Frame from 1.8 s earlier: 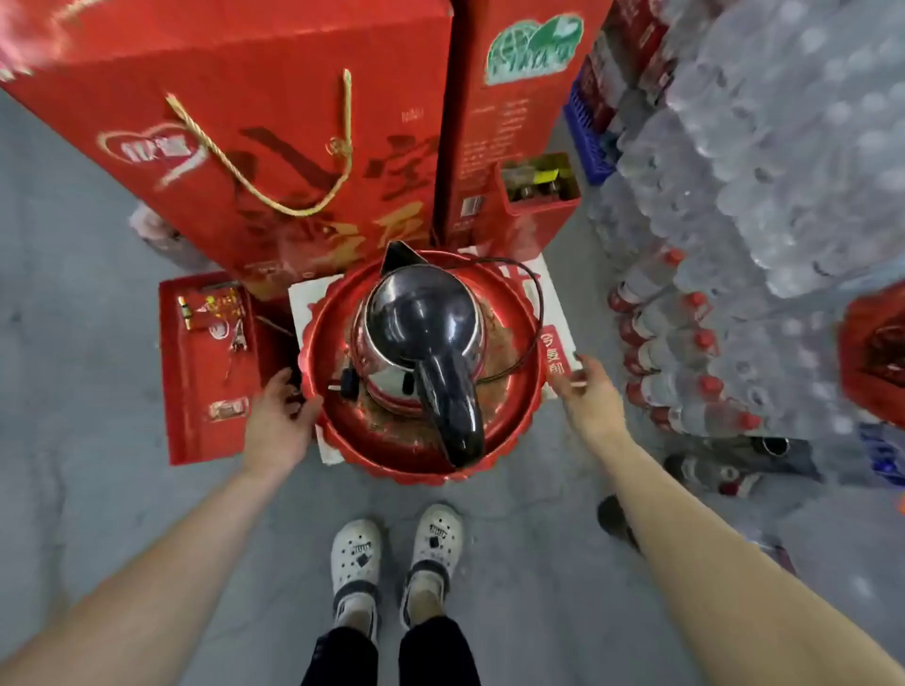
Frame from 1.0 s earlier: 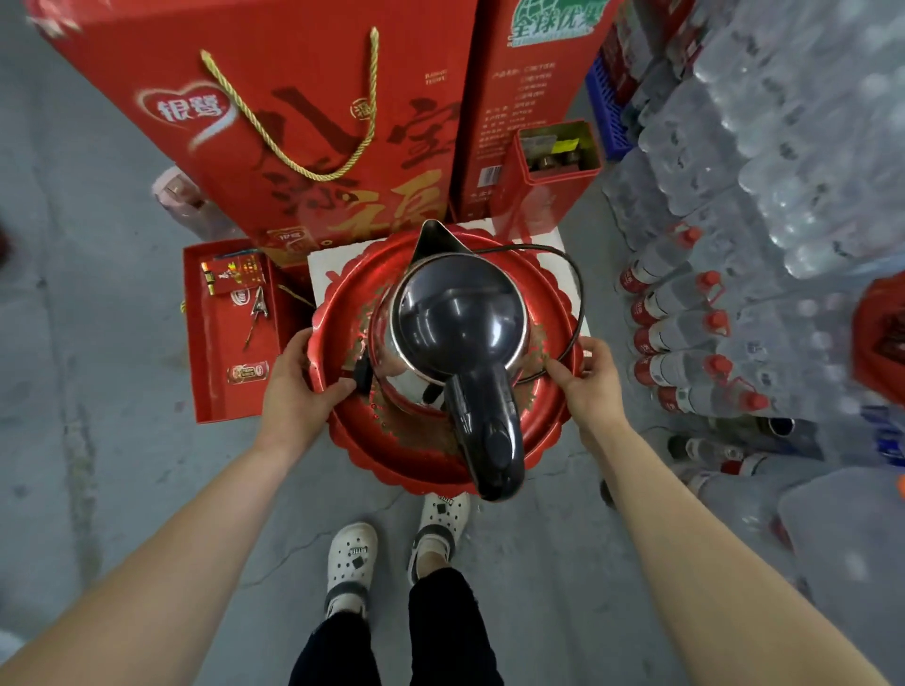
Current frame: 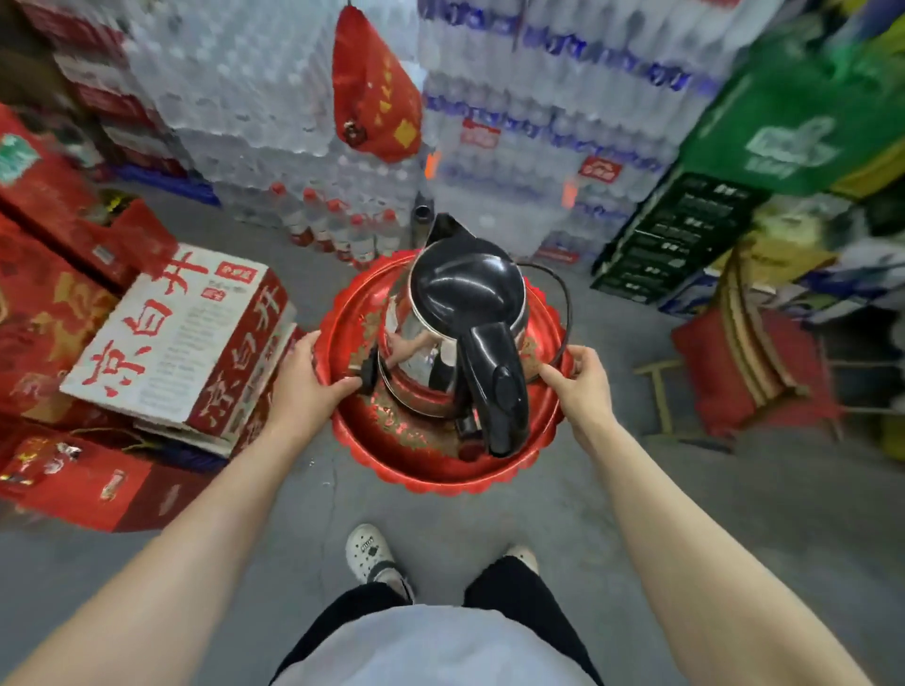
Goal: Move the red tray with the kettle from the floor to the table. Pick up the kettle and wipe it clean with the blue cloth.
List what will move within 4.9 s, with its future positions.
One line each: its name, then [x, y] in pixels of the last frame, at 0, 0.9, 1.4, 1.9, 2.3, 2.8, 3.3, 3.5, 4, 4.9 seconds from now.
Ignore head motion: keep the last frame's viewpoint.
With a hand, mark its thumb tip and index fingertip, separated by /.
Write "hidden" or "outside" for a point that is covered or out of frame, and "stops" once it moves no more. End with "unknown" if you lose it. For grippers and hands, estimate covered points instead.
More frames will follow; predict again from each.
round red tray: [444, 372] outside outside outside outside outside outside outside outside outside
steel kettle with black lid and handle: [455, 322] outside outside outside outside outside outside outside outside outside
left hand: [362, 389]/[335, 342] outside outside outside outside outside outside outside outside outside
right hand: [540, 365]/[557, 354] outside outside outside outside outside outside outside outside outside

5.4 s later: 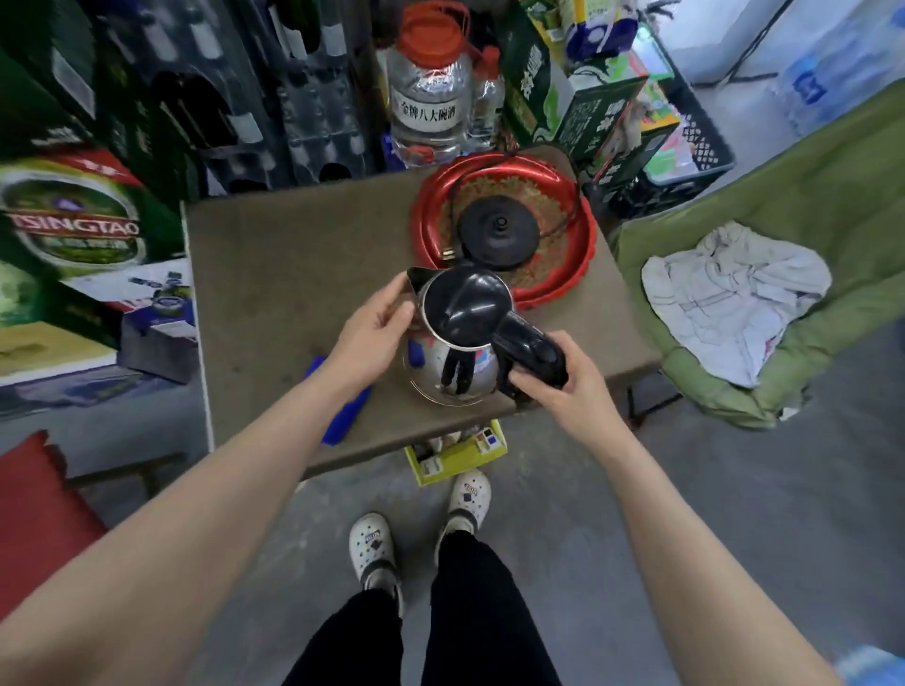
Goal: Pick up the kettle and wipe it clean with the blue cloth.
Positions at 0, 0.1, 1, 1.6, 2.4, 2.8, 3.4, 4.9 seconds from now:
steel kettle with black lid and handle: [458, 332] [459, 337] [452, 335] [459, 298] [608, 42] [640, 11] outside outside
blue cloth: [339, 406] [339, 406] [333, 377] [436, 267] outside outside outside outside
left hand: [413, 306]/[411, 274] [409, 313]/[409, 280] [351, 349]/[338, 342] [448, 300]/[439, 251] [642, 60]/outside [725, 25]/outside unknown
right hand: [511, 373]/[521, 349] [507, 382]/[518, 360] [490, 378]/[526, 345] [477, 293]/[499, 280] outside outside unknown

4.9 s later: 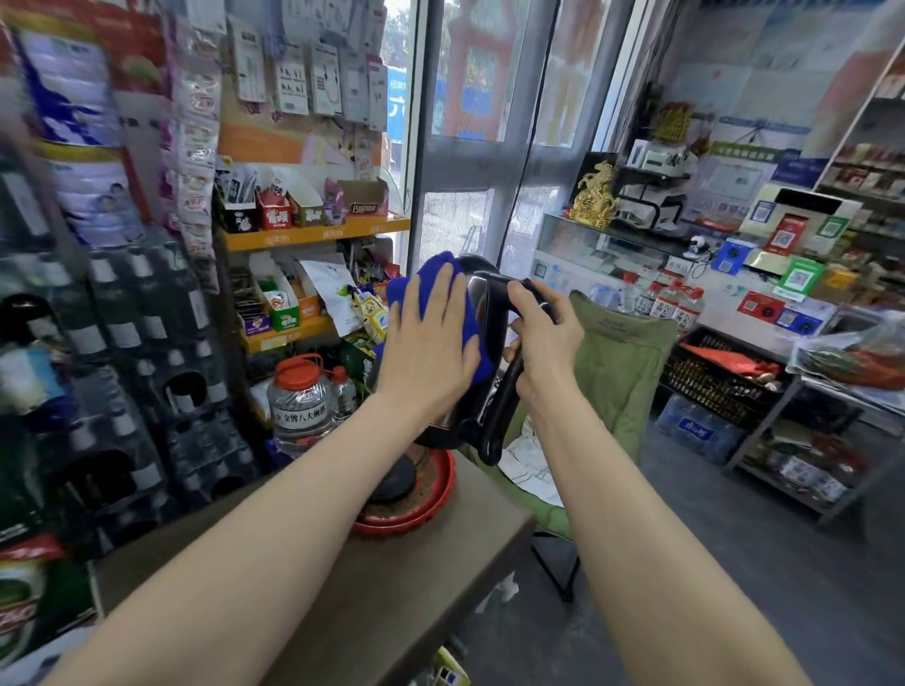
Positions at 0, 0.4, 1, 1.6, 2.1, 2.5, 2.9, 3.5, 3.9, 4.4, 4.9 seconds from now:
steel kettle with black lid and handle: [452, 354] [467, 356] [458, 360] [465, 357] [471, 370] [452, 379] [424, 428] [365, 514] [352, 541] [367, 550] [372, 549]
blue cloth: [436, 314] [456, 318] [447, 332] [477, 352] [456, 371] [450, 338] [387, 458] [339, 617] [299, 621] [396, 557] [493, 580]
left hand: [471, 340]/[455, 278] [490, 336]/[491, 279] [480, 342]/[452, 288] [515, 415]/[517, 341] [499, 375]/[453, 321] [468, 306]/[447, 283] [357, 423]/[367, 431] [337, 571]/[334, 574] [298, 569]/[297, 575] [385, 513]/[390, 503] [408, 577]/[355, 559]
right hand: [513, 290]/[524, 286] [532, 295]/[542, 293] [521, 297]/[529, 293] [563, 314]/[560, 319] [561, 325]/[559, 328] [519, 319]/[523, 315] [466, 377]/[476, 366] [380, 507]/[395, 489] [362, 581]/[384, 545] [401, 543]/[405, 554] [478, 559]/[500, 541]

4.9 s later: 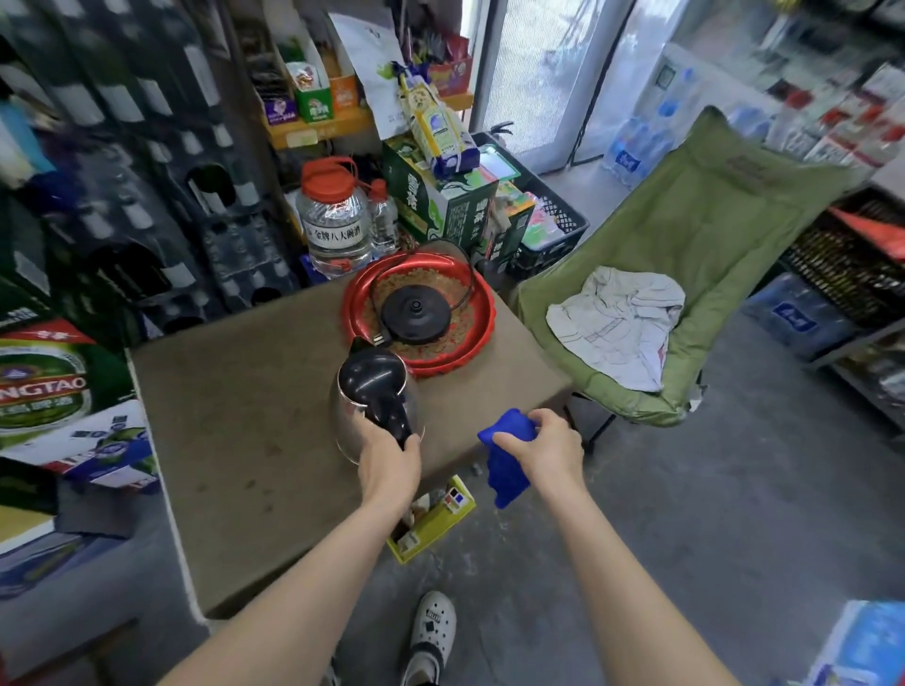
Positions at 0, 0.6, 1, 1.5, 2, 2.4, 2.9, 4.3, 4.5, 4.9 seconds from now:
steel kettle with black lid and handle: [375, 400] [390, 345] [400, 268] [396, 245] [391, 228] [358, 203] [360, 221] [370, 206] [390, 239] [365, 213]
blue cloth: [508, 454] [392, 289] [428, 220] [433, 247] [439, 204] [427, 237] [419, 206] [439, 240] [492, 254] [418, 225]
left hand: [412, 435]/[358, 405] [329, 276]/[318, 264] [340, 168]/[331, 154] [325, 136]/[323, 123] [322, 116]/[325, 92] [263, 95]/[269, 82] [254, 146]/[258, 132] [259, 105]/[267, 87] [279, 133]/[290, 111] [259, 107]/[269, 108]
right hand: [494, 432]/[526, 415] [363, 314]/[361, 277] [374, 255]/[376, 208] [398, 267]/[404, 209] [418, 192]/[428, 129] [394, 262]/[386, 202] [389, 200]/[412, 131] [382, 265]/[387, 194] [486, 170]/[465, 192] [343, 271]/[331, 211]

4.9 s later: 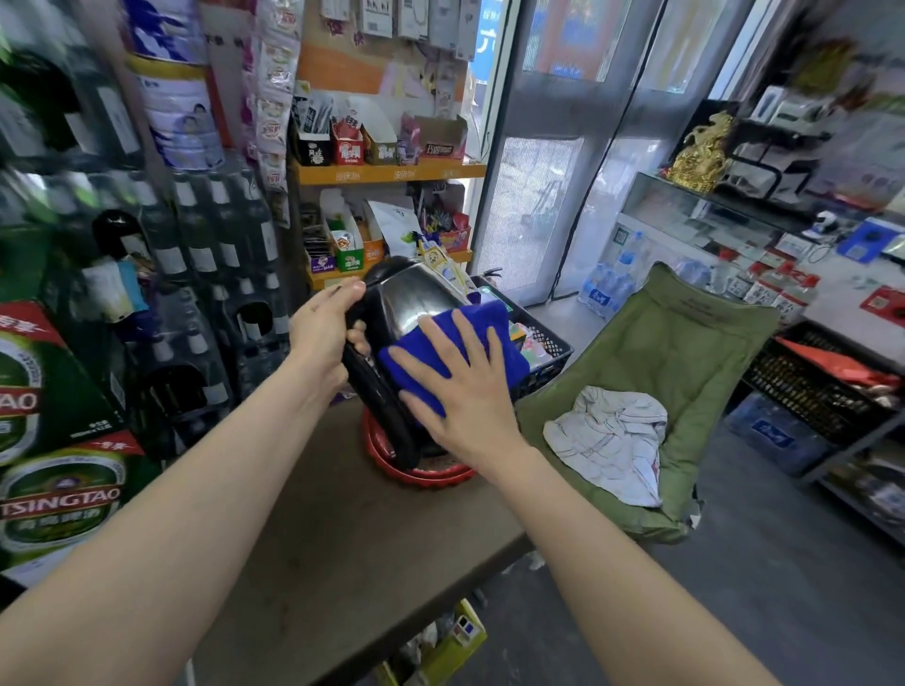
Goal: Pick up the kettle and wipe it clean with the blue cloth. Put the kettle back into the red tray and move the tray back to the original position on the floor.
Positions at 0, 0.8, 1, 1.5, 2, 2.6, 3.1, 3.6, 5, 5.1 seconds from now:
steel kettle with black lid and handle: [428, 351] [433, 369] [427, 364] [415, 368] [351, 422] [401, 433] [440, 382] [436, 390] stops
blue cloth: [455, 356] [445, 338] [450, 371] [446, 379] [399, 537] [374, 575] stops
left hand: [365, 286]/[369, 286] [379, 302]/[379, 294] [368, 302]/[368, 294] [377, 304]/[370, 295] [334, 392]/[329, 367] [376, 428]/[364, 402] [418, 388]/[411, 366] [411, 388]/[402, 366] [384, 400]/[381, 375] [382, 396]/[377, 372]
right hand: [407, 390]/[401, 348] [415, 342]/[417, 303] [407, 377]/[406, 338] [415, 369]/[430, 332] [409, 491]/[406, 502] [447, 435]/[433, 406] [481, 387]/[460, 355] [473, 384]/[459, 367] [453, 402]/[454, 366] [451, 399]/[452, 361]

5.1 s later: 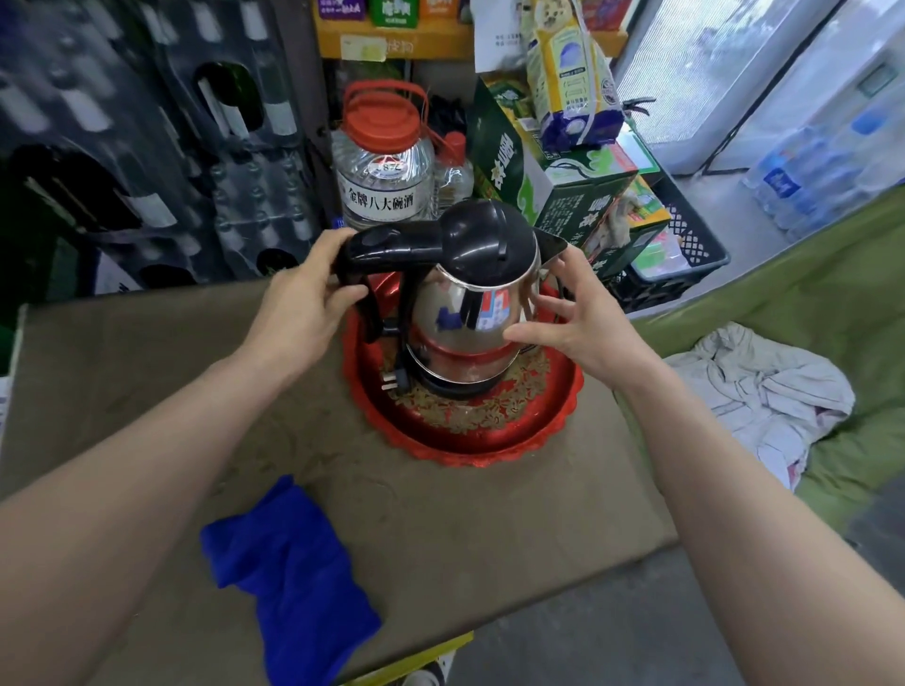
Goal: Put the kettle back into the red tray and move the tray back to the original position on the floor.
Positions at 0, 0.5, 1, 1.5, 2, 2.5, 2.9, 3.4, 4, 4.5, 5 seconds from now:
round red tray: [462, 356] [462, 356] [462, 356] [462, 356] [462, 356] [462, 356] [456, 354] [450, 373] [294, 551] outside hidden
steel kettle with black lid and handle: [471, 294] [492, 292] [479, 275] [487, 275] [468, 294] [462, 297] [451, 290] [447, 298] [237, 447] hidden hidden
black kettle base with cord: [454, 368] [454, 368] [454, 368] [454, 368] [454, 368] [454, 368] [451, 356] [446, 375] [276, 572] outside hidden
left hand: [362, 291]/[360, 237] [390, 270]/[400, 209] [401, 306]/[395, 246] [431, 338]/[436, 284] [468, 318]/[420, 214] [402, 397]/[346, 372] [375, 407]/[342, 338] [352, 417]/[324, 381] [75, 662]/[33, 572] unknown
right hand: [503, 332]/[528, 247] [525, 337]/[562, 258] [519, 308]/[552, 241] [530, 329]/[542, 309] [561, 317]/[565, 275] [604, 328]/[608, 303] [552, 293]/[571, 274] [559, 368]/[558, 345] [478, 464]/[482, 417] outside unknown

